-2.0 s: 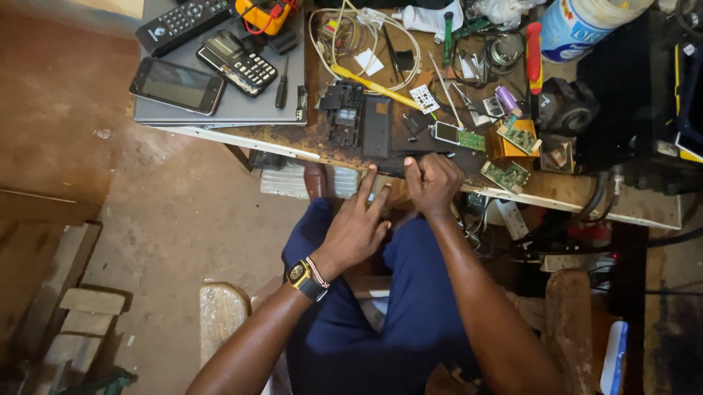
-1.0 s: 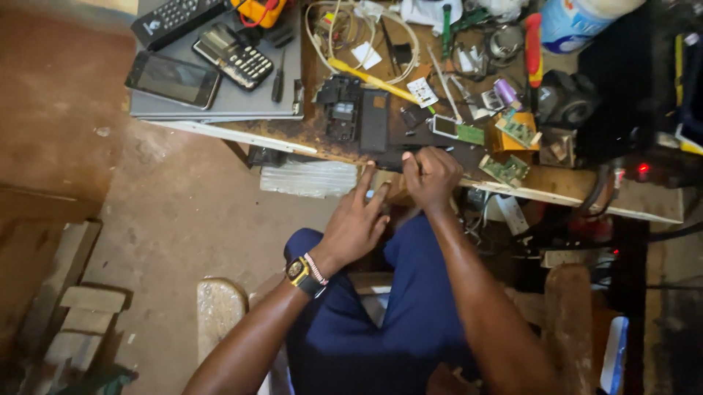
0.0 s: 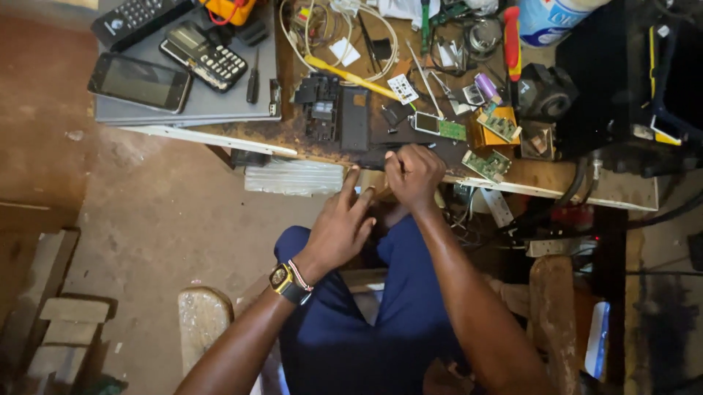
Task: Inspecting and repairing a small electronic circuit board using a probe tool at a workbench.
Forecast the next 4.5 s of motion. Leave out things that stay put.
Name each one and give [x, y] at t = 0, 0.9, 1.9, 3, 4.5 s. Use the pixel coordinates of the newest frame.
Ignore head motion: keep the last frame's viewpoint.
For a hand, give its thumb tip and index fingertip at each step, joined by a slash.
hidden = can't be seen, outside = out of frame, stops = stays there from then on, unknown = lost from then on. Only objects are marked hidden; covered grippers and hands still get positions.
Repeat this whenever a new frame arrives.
black remote control: [142, 18] [142, 18] [142, 18] [142, 18] [110, 17]
left hand: [373, 222]/[373, 189] [372, 217]/[371, 190] [372, 218]/[371, 192] [311, 166]/[315, 161] [131, 67]/[66, 16]

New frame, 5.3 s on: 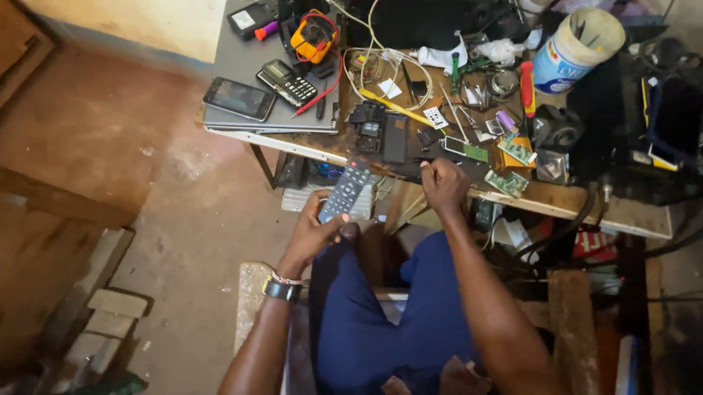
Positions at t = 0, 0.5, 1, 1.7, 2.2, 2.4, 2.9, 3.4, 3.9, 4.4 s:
black remote control: [344, 195] [354, 207] [348, 213] [354, 213] [354, 219] [342, 220] [342, 227] stops
left hand: [347, 215]/[336, 195] [338, 226]/[346, 202] [306, 195]/[331, 190] [350, 242]/[363, 212] [360, 237]/[356, 220] [345, 226]/[353, 228] [338, 230]/[349, 234] stops
right hand: [425, 166]/[433, 179] [395, 182]/[390, 178] [384, 220]/[384, 211] [378, 180]/[378, 181] [410, 182]/[421, 183] [408, 178]/[422, 183] stops

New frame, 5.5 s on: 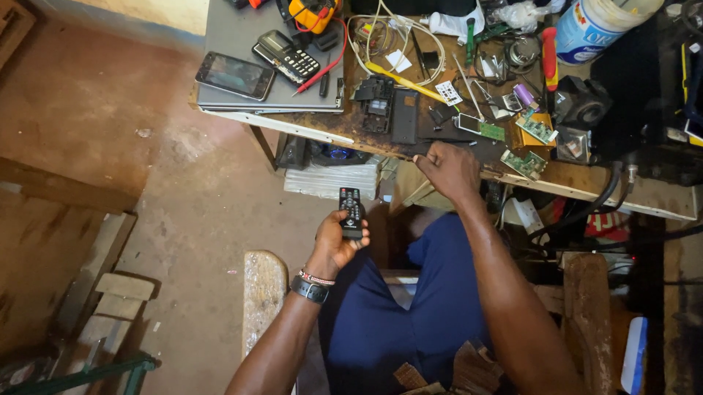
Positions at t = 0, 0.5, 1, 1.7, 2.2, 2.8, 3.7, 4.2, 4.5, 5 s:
black remote control: [350, 213] [351, 212] [352, 213] [352, 209] [341, 196] [249, 130] [247, 21] [241, 21] stops
left hand: [346, 212]/[361, 218] [347, 214]/[360, 218] [349, 213]/[362, 218] [349, 211]/[361, 216] [344, 202]/[348, 202] [249, 150]/[237, 141] [226, 23]/[229, 19] [399, 144]/[403, 148] [418, 182]/[420, 179] [415, 180]/[406, 189]
right hand: [417, 159]/[435, 168] [418, 159]/[435, 168] [417, 158]/[436, 168] [418, 158]/[435, 168] [417, 160]/[435, 166] [418, 163]/[435, 169] [423, 150]/[434, 164] [426, 156]/[440, 164] [473, 161]/[468, 160] [483, 138]/[489, 125]

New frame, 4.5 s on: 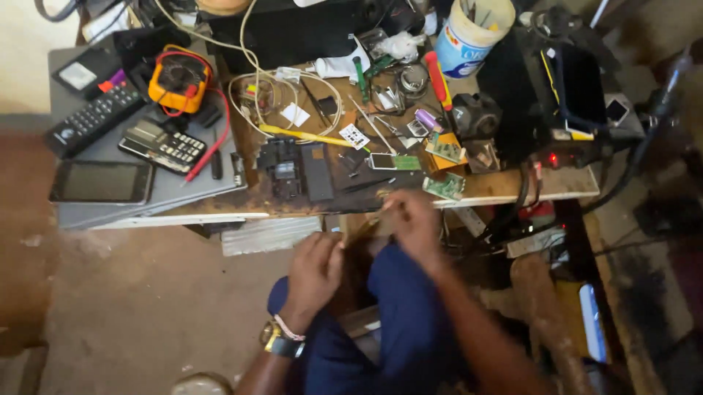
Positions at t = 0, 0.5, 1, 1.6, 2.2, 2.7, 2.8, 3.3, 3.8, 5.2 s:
green phone circuit board with screen: [395, 162] [391, 161] [392, 156] [403, 165] [385, 189] [396, 191] [397, 195] [393, 193] [287, 196] [288, 219]
left hand: [341, 244]/[343, 239] [338, 244]/[332, 254] [337, 243]/[332, 244] [305, 226]/[311, 217] [300, 228]/[307, 218] [312, 239]/[319, 228] [312, 238]/[321, 227] [311, 237]/[321, 230] [286, 229]/[294, 210] [280, 226]/[292, 207]
right hand: [391, 205]/[387, 204] [397, 172]/[399, 158] [404, 157]/[404, 152] [415, 168]/[412, 161] [404, 199]/[398, 189] [419, 193]/[411, 186] [420, 196]/[411, 189] [414, 200]/[407, 192] [301, 193]/[287, 188] [298, 219]/[304, 209]

